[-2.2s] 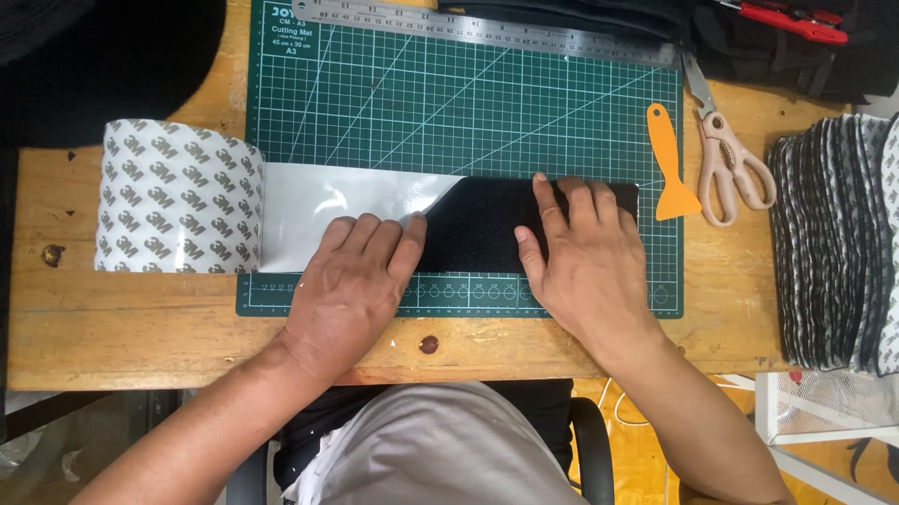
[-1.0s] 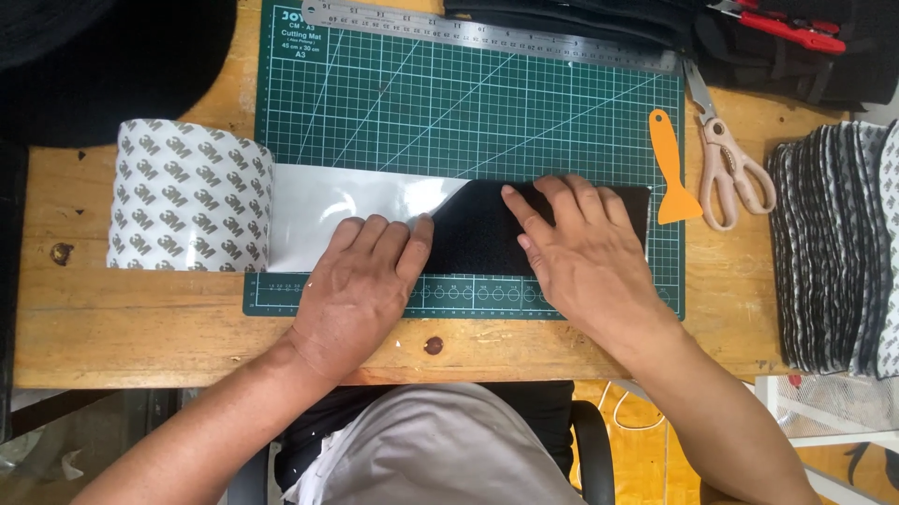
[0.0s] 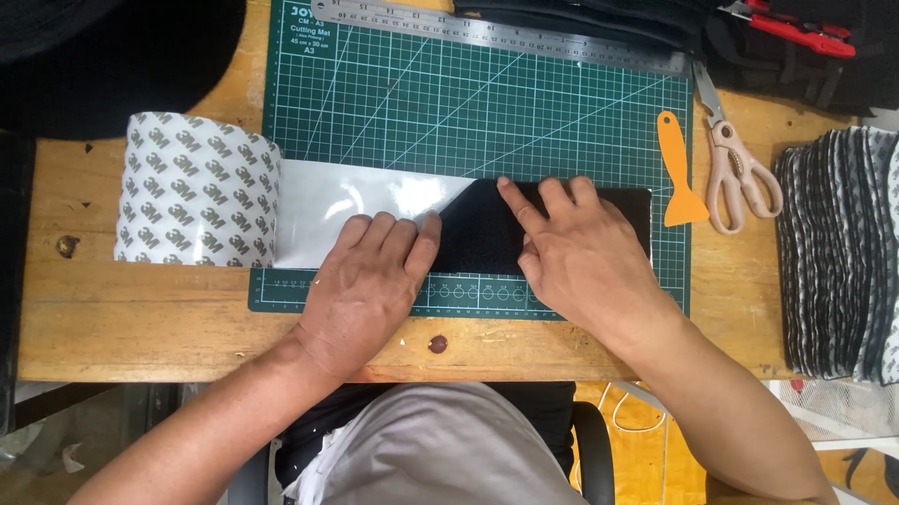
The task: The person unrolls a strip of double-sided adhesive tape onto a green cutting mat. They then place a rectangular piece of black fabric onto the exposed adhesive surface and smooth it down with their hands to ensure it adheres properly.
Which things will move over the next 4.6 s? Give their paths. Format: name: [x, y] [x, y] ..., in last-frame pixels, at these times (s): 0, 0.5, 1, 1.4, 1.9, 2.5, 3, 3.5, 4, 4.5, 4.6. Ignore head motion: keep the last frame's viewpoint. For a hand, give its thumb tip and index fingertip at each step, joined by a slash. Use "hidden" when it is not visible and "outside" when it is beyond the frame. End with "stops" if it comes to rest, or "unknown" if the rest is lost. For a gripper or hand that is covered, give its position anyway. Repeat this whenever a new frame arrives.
left hand: [401, 243]/[430, 215] [402, 245]/[431, 213] [402, 248]/[431, 211] [406, 248]/[431, 209] [402, 249]/[430, 206] [404, 246]/[430, 205] [403, 246]/[429, 204] [402, 246]/[425, 204] [398, 247]/[422, 198] stops
right hand: [522, 244]/[505, 177] [518, 250]/[495, 180] [513, 251]/[485, 178] [510, 249]/[477, 177] [544, 234]/[465, 194] [512, 252]/[469, 208] [527, 250]/[475, 204] [513, 242]/[466, 193] [502, 241]/[453, 192] [502, 238]/[445, 191] [500, 239]/[445, 190]

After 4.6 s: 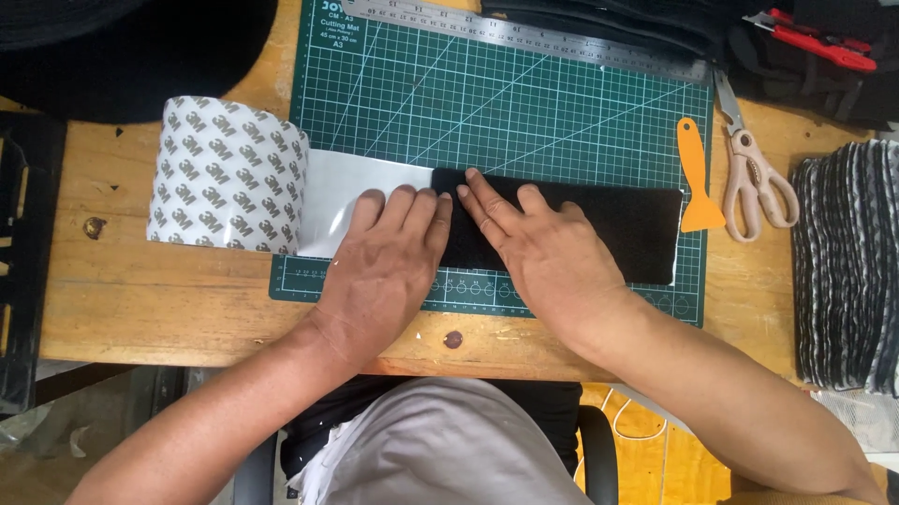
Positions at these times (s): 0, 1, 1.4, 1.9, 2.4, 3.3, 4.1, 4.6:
orange plastic scraper: [694, 177] [694, 177] [694, 177] [694, 177] [712, 171] [709, 180] [600, 247] [529, 265]
left hand: [423, 243]/[444, 193] [500, 294]/[486, 195] [478, 275]/[467, 188] [479, 264]/[472, 194] [456, 275]/[450, 216] [452, 235]/[454, 197] [454, 239]/[460, 208] [449, 242]/[456, 207]
right hand: [519, 238]/[467, 188] [601, 256]/[623, 189] [621, 253]/[644, 192] [689, 181]/[714, 177] [704, 184]/[717, 176] [704, 184]/[730, 177] [578, 256]/[587, 241] [518, 302]/[496, 274]

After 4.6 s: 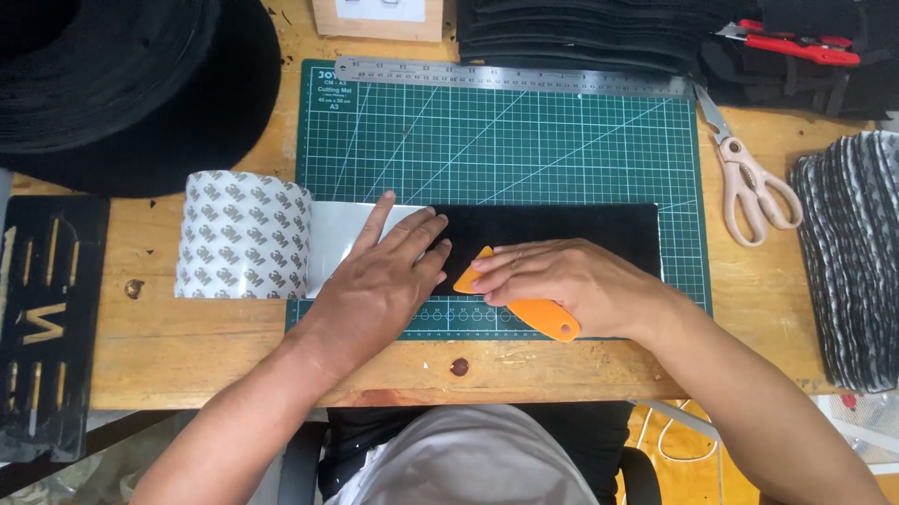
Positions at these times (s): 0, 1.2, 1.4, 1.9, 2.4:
orange plastic scraper: [517, 293] [705, 316] [744, 296] [492, 282] [487, 281]
left hand: [444, 276]/[447, 243] [444, 279]/[446, 245] [428, 272]/[446, 245] [409, 268]/[444, 226] [445, 281]/[441, 252]
right hand: [510, 329]/[488, 304] [688, 344]/[662, 313] [701, 297]/[695, 283] [462, 280]/[475, 276] [465, 278]/[479, 282]

